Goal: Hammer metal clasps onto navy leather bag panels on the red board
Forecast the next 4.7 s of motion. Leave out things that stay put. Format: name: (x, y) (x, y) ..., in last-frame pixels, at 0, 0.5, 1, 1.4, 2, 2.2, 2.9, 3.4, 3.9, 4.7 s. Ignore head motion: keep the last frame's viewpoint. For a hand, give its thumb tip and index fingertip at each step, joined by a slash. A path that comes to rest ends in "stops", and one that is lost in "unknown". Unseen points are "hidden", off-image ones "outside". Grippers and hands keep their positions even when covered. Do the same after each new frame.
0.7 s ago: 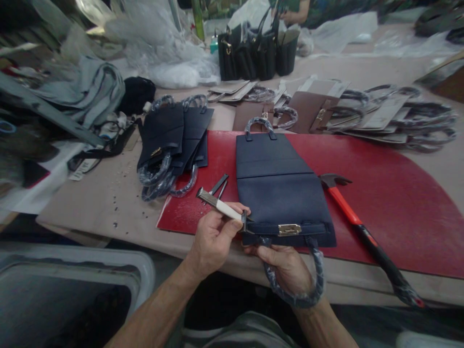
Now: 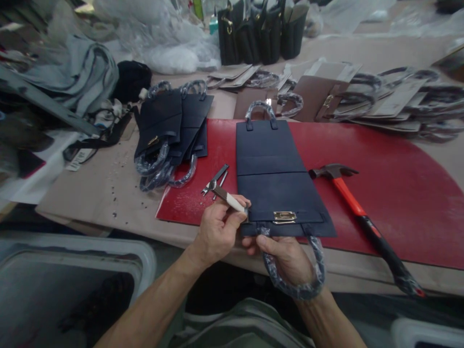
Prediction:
claw hammer with orange and black handle: (362, 216) (362, 216) (362, 216) (362, 216) (362, 216) (362, 216) (368, 227) outside (406, 237) (370, 227)
two-pronged metal punch with pale shank: (231, 200) (226, 199) (234, 200) (241, 193) (250, 207) (251, 210) (259, 206) (259, 206) (258, 206) (255, 222)
left hand: (242, 212)/(246, 206) (240, 212)/(243, 206) (242, 213)/(248, 206) (247, 208)/(254, 203) (253, 218)/(259, 213) (254, 218)/(260, 213) (256, 219)/(262, 214) (255, 219)/(262, 214) (254, 218)/(261, 216) (255, 222)/(261, 221)
right hand: (257, 237)/(250, 235) (256, 239)/(251, 238) (255, 238)/(249, 237) (264, 229)/(254, 228) (275, 265)/(269, 267) (317, 283)/(312, 296) (362, 217)/(363, 223) (441, 305)/(435, 301) unknown

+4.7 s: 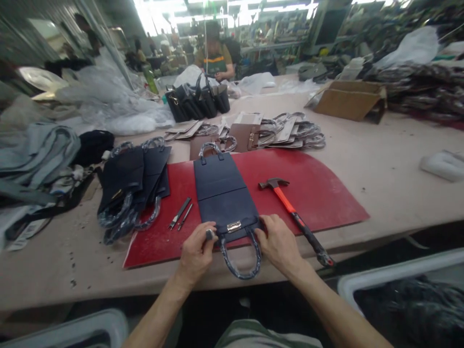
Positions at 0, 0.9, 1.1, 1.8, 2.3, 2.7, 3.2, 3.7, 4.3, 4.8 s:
two-pronged metal punch with pale shank: (211, 235) (223, 207) (225, 207) (217, 204) (220, 203) (221, 200) (224, 204) (229, 207) (239, 213) (240, 214)
left hand: (211, 235)/(216, 232) (234, 213)/(234, 209) (237, 212)/(237, 208) (232, 208)/(231, 207) (233, 209)/(233, 207) (232, 209)/(235, 206) (233, 214)/(237, 208) (234, 217)/(239, 211) (240, 222)/(244, 218) (242, 223)/(246, 219)
right hand: (261, 226)/(260, 220) (251, 230)/(250, 223) (247, 232)/(245, 230) (243, 221)/(241, 217) (241, 221)/(239, 219) (240, 224)/(243, 206) (241, 224)/(248, 202) (244, 228)/(242, 209) (289, 217)/(292, 210) (282, 203)/(286, 210)

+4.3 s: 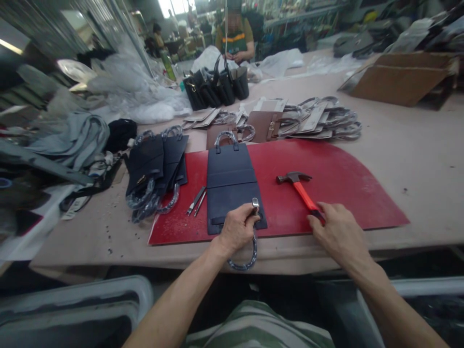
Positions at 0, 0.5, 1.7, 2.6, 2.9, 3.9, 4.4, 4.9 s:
claw hammer with orange and black handle: (317, 214) (315, 219) (349, 212) (309, 204) stops
two-pronged metal punch with pale shank: (254, 207) (256, 208) (257, 207) (220, 187) (175, 199) (175, 204) stops
left hand: (255, 216)/(260, 212) (257, 216)/(261, 213) (258, 216)/(260, 216) (231, 193)/(232, 193) (176, 210)/(172, 217) (193, 202)/(191, 208) (200, 209)/(198, 210) (218, 222)/(222, 223)
right hand: (308, 215)/(312, 208) (303, 200)/(307, 208) (330, 217)/(345, 228) (262, 224)/(253, 206) (260, 223)/(253, 207) (259, 224)/(251, 208) (257, 218)/(251, 211) (252, 218)/(245, 218)

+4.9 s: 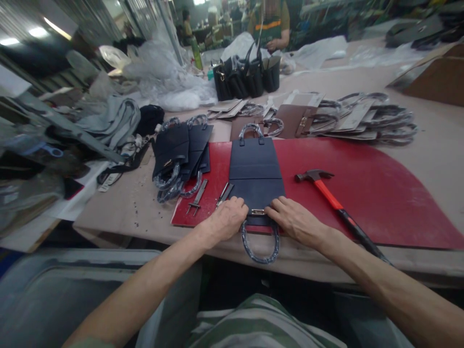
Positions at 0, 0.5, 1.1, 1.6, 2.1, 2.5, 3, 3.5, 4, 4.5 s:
navy leather bag panel with handles and clasp: (257, 180) (257, 181) (258, 181) (258, 181) (258, 181) (258, 181) (258, 181) (258, 181) (262, 191) (262, 192)
dark flat metal punch: (228, 193) (228, 193) (228, 193) (228, 193) (231, 192) (230, 192) (241, 191) (245, 204) (245, 216) (242, 213)
left hand: (241, 214)/(243, 215) (227, 215)/(239, 221) (236, 219)/(245, 219) (217, 191)/(218, 192) (227, 195)/(223, 193) (227, 197)/(223, 200) (248, 197)/(242, 191) (249, 211)/(251, 206) (251, 224)/(251, 218) (251, 220)/(250, 214)
right hand: (276, 216)/(268, 215) (287, 219)/(278, 226) (269, 230)/(267, 218) (269, 223)/(267, 214) (270, 224)/(268, 215) (270, 224)/(268, 214) (271, 223)/(269, 213) (284, 243)/(283, 243) (272, 252)/(262, 248) (262, 236)/(257, 246)

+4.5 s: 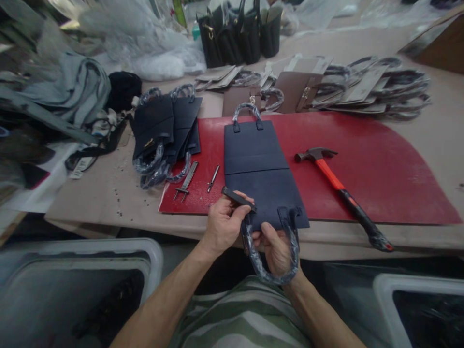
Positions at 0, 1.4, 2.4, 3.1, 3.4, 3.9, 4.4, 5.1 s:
navy leather bag panel with handles and clasp: (260, 173) (255, 171) (255, 165) stops
claw hammer with orange and black handle: (341, 190) (341, 190) (341, 190) (341, 190) (341, 190) (344, 191) (345, 193) (452, 214)
dark flat metal punch: (238, 198) (236, 212) (238, 194) (243, 198) (246, 198) (247, 199) stops
left hand: (248, 205)/(247, 198) (246, 215)/(246, 210) (244, 201)/(248, 197) (247, 203)/(252, 201) stops
right hand: (260, 221)/(254, 231) (257, 219)/(249, 233) (250, 209)/(246, 223) (251, 213)/(242, 226) (254, 247)/(258, 261) (336, 189)/(341, 186) (332, 177)/(333, 192) (355, 206)/(352, 214)

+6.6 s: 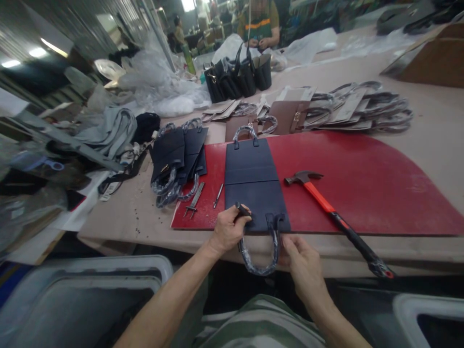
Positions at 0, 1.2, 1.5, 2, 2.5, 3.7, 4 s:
dark flat metal punch: (243, 210) (230, 203) (239, 206) (239, 215) (241, 218) (251, 216) (253, 215)
left hand: (248, 217)/(251, 214) (239, 211)/(240, 207) (245, 213)/(247, 208) (246, 219)/(248, 214) (247, 220)/(250, 216) (253, 220)/(256, 217) (253, 221)/(257, 217)
right hand: (281, 234)/(279, 240) (254, 224)/(246, 239) (254, 224)/(250, 233) (254, 223)/(249, 235) unknown

